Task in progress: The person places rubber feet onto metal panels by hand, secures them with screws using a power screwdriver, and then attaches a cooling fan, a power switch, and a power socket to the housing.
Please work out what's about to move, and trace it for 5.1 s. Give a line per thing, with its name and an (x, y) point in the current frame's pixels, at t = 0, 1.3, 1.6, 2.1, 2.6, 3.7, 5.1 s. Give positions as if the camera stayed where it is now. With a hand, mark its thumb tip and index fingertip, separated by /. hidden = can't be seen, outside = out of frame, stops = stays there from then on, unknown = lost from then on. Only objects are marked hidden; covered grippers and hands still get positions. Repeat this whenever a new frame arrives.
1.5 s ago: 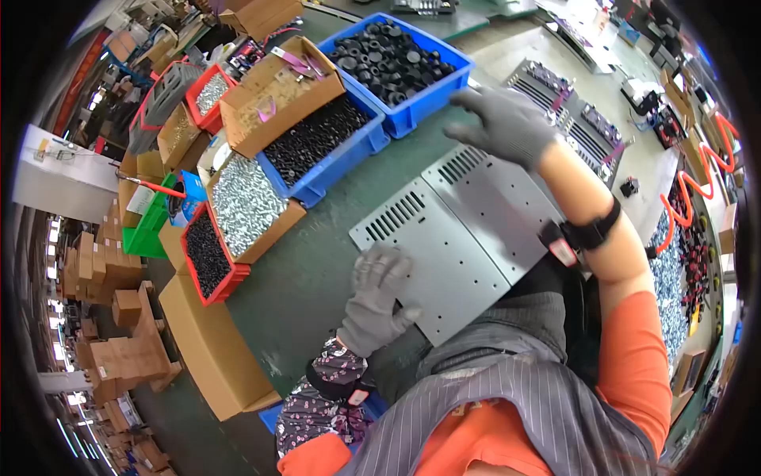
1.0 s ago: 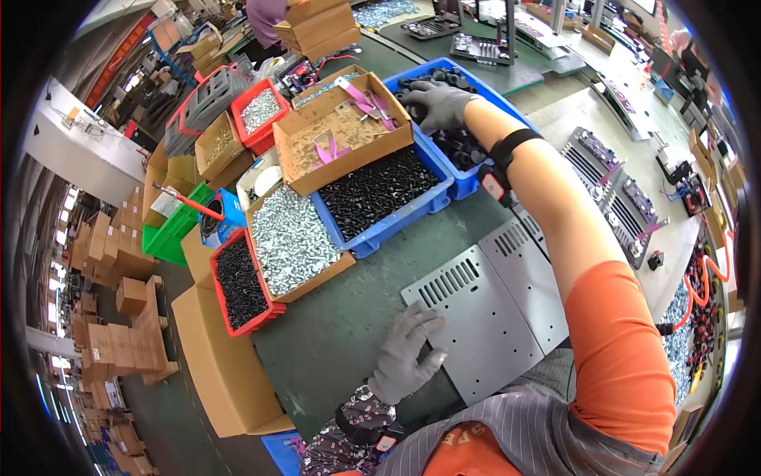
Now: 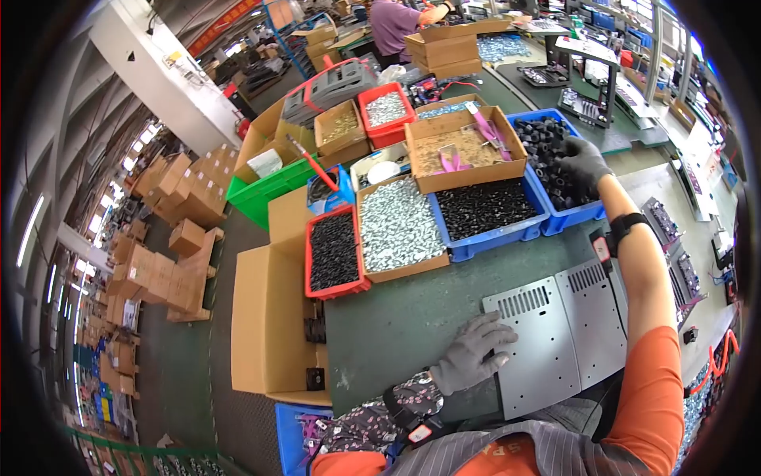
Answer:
pneumatic screwdriver: (685, 390) (685, 390) (685, 390) (685, 390) (685, 390) (654, 392) (638, 387)
handful of silver screws: hidden hidden hidden hidden hidden (356, 213) (523, 384)
left hand: (506, 357)/(512, 337) (566, 329)/(572, 309) (548, 339)/(553, 320) (548, 329)/(549, 304) (395, 214)/(383, 200) (354, 198)/(362, 194) (528, 355)/(538, 372)
right hand: (559, 160)/(562, 151) (598, 345)/(609, 314) (604, 324)/(609, 301) (576, 195)/(585, 171) (603, 421)/(605, 427) (641, 399)/(654, 379) (625, 399)/(649, 361)

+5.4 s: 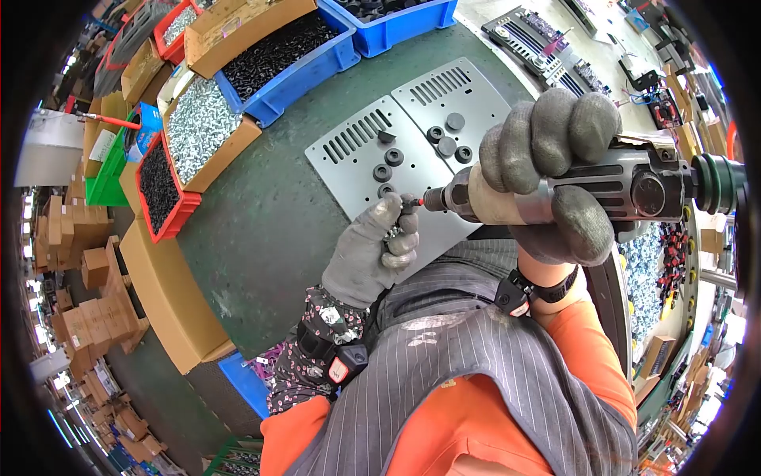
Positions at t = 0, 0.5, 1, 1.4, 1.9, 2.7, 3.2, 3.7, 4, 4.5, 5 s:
pneumatic screwdriver: (577, 190) (586, 105) outside outside outside (482, 61) (409, 33) (319, 31) (229, 75) (240, 79) (371, 93)
black rubber foot: (385, 136) (385, 136) (385, 108) (385, 111) stops
black rubber foot: (382, 173) (382, 173) (382, 173) (382, 173) (382, 173) (382, 173) (382, 173) (304, 160) (317, 166) (319, 163) (324, 156)
handful of silver screws: (394, 231) hidden hidden hidden (342, 160) (368, 211) hidden hidden hidden hidden (292, 211)
left hand: (381, 191)/(409, 205) (382, 159)/(379, 149) (387, 117)/(383, 102) (388, 119)/(378, 101) (345, 130)/(358, 126) (361, 177)/(395, 176) (337, 171)/(331, 152) (306, 167)/(301, 150) (326, 168)/(316, 149) (325, 164)/(314, 151) (287, 181)/(303, 169)
right hand: (571, 204)/(587, 152) (597, 105)/(586, 66) (452, 22)/outside (351, 41)/(359, 18) (346, 46)/(351, 19) (529, 89)/(517, 35) (425, 39)/outside (365, 19)/outside (271, 89)/(280, 66) (250, 116)/(245, 82) (428, 99)/(424, 23)

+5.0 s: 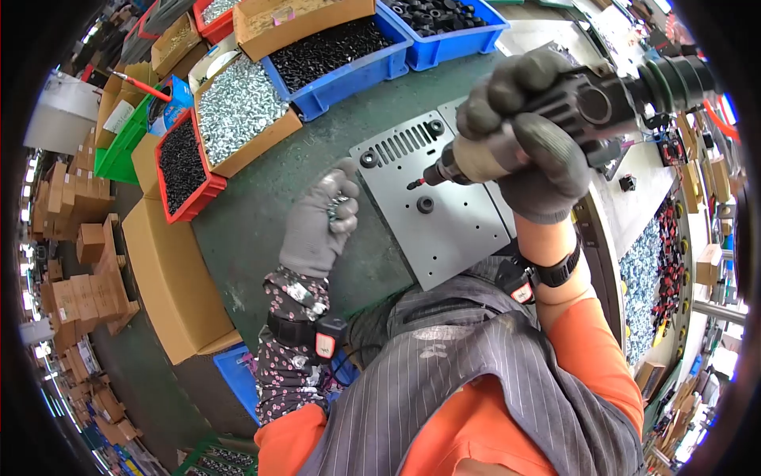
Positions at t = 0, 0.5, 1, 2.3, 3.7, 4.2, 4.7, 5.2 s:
pneumatic screwdriver: (553, 125) (592, 211) (615, 263) (543, 233) (611, 205) (615, 217) (620, 207) (611, 224)
black rubber foot: (441, 167) (441, 167) (441, 167) (441, 167) (441, 167) (441, 167) (444, 169) (499, 235)
black rubber foot: (424, 205) (424, 205) (424, 205) (430, 275) stops
handful of silver screws: (334, 208) (413, 253) hidden hidden hidden hidden hidden hidden
left hand: (334, 177)/(349, 168) (407, 209)/(419, 234) (427, 203)/(439, 223) (434, 286)/(428, 266) (414, 215)/(426, 204) (433, 215)/(452, 217) (453, 184)/(441, 161) (501, 247)/(502, 229)
right hand: (530, 128)/(534, 67) (602, 220)/(607, 161) (592, 271)/(611, 230) (465, 270)/(470, 226) (601, 219)/(601, 154) (609, 231)/(619, 175) (638, 199)/(635, 164) (575, 227)/(588, 194)

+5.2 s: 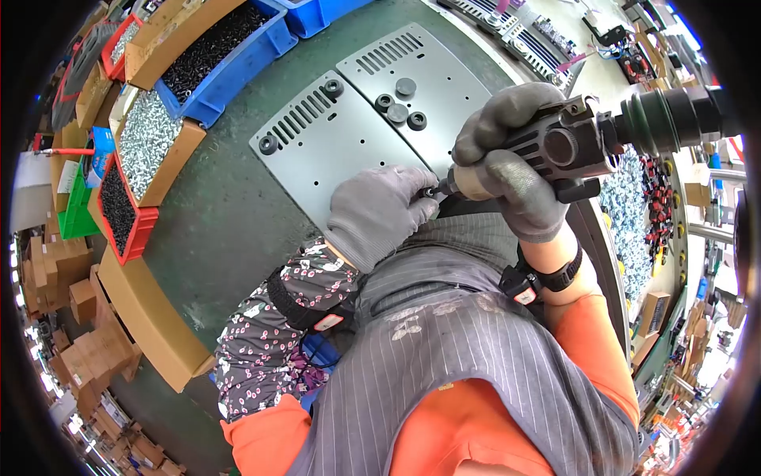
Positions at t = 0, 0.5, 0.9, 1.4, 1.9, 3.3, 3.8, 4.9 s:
pneumatic screwdriver: (553, 149) (531, 136) (581, 143) (611, 148) (598, 122) (536, 75) (571, 102) (595, 109)
handful of silver screws: hidden (345, 171) (344, 181) (376, 213) hidden hidden hidden hidden
left hand: (430, 204)/(429, 183) (348, 135)/(367, 133) (349, 136)/(364, 125) (379, 169)/(406, 166) (422, 141)/(418, 144) (427, 139)/(412, 126) (348, 152)/(374, 147) (409, 147)/(440, 151)
right hand: (494, 164)/(509, 113) (461, 160)/(469, 129) (508, 162)/(525, 84) (638, 160)/(625, 84) (629, 113)/(617, 76) (490, 117)/(478, 58) (583, 112)/(558, 26) (631, 112)/(611, 58)

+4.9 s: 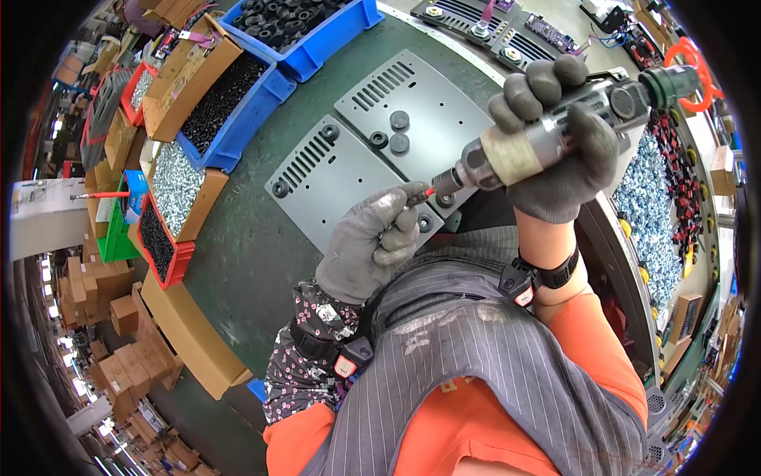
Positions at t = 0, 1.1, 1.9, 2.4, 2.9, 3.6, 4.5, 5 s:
pneumatic screwdriver: (553, 133) (640, 126) (578, 69) (552, 52) (619, 169) (573, 108) (315, 12) (303, 19)
black rubber foot: (378, 139) (378, 139) (378, 139) (378, 139) (378, 139) (378, 139) (343, 113) (347, 112)
black rubber foot: (400, 143) (472, 146) (499, 145) stops
handful of silver screws: hidden hidden hidden (305, 211) (360, 218) hidden hidden (299, 168)
left hand: (387, 191)/(420, 189) (476, 158)/(470, 137) (487, 126)/(478, 110) (311, 181)/(326, 168) (364, 179)/(387, 166) (392, 173)/(390, 161) (352, 116)/(338, 110) (301, 137)/(316, 131)
right hand: (597, 127)/(569, 64) (634, 121)/(632, 78) (530, 85)/(536, 60) (511, 79)/(517, 46) (623, 196)/(637, 68) (613, 98)/(585, 39) (280, 43)/(286, 21) (279, 52)/(280, 29)

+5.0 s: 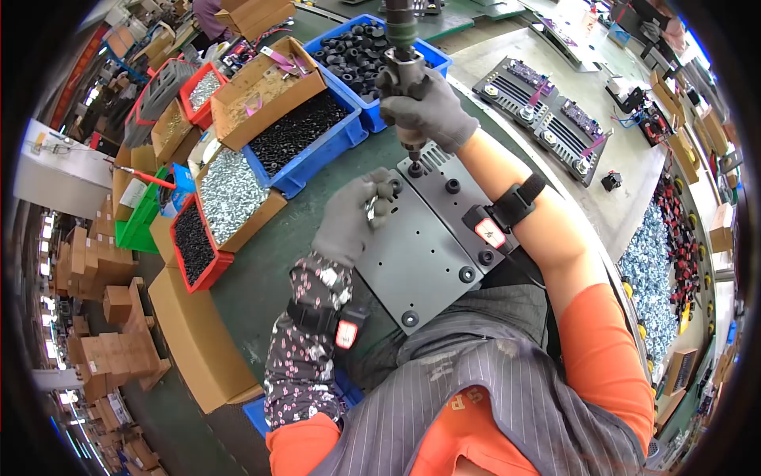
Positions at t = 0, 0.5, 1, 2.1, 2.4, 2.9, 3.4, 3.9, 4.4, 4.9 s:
pneumatic screwdriver: (407, 81) (540, 189) (605, 201) (483, 60) (479, 64) (512, 84) (543, 200) (430, 314) (414, 298) (411, 294)
black rubber foot: (452, 186) (452, 186) (452, 186) (459, 137) stops
left hand: (380, 183)/(389, 181) (382, 226)/(395, 214) (447, 220)/(468, 220) (462, 142)/(454, 132) (415, 144)/(408, 136) (211, 184)/(225, 184) (232, 175)/(226, 155) (377, 297)/(370, 274) (196, 241)/(182, 226) (180, 250)/(179, 247)
right hand: (383, 104)/(382, 82) (537, 202)/(527, 129) (604, 220)/(604, 164) (460, 69)/(462, 57) (456, 70)/(457, 57) (503, 79)/(489, 52) (603, 166)/(528, 140) (424, 327)/(391, 292) (412, 323)/(394, 293) (408, 320)/(394, 293)

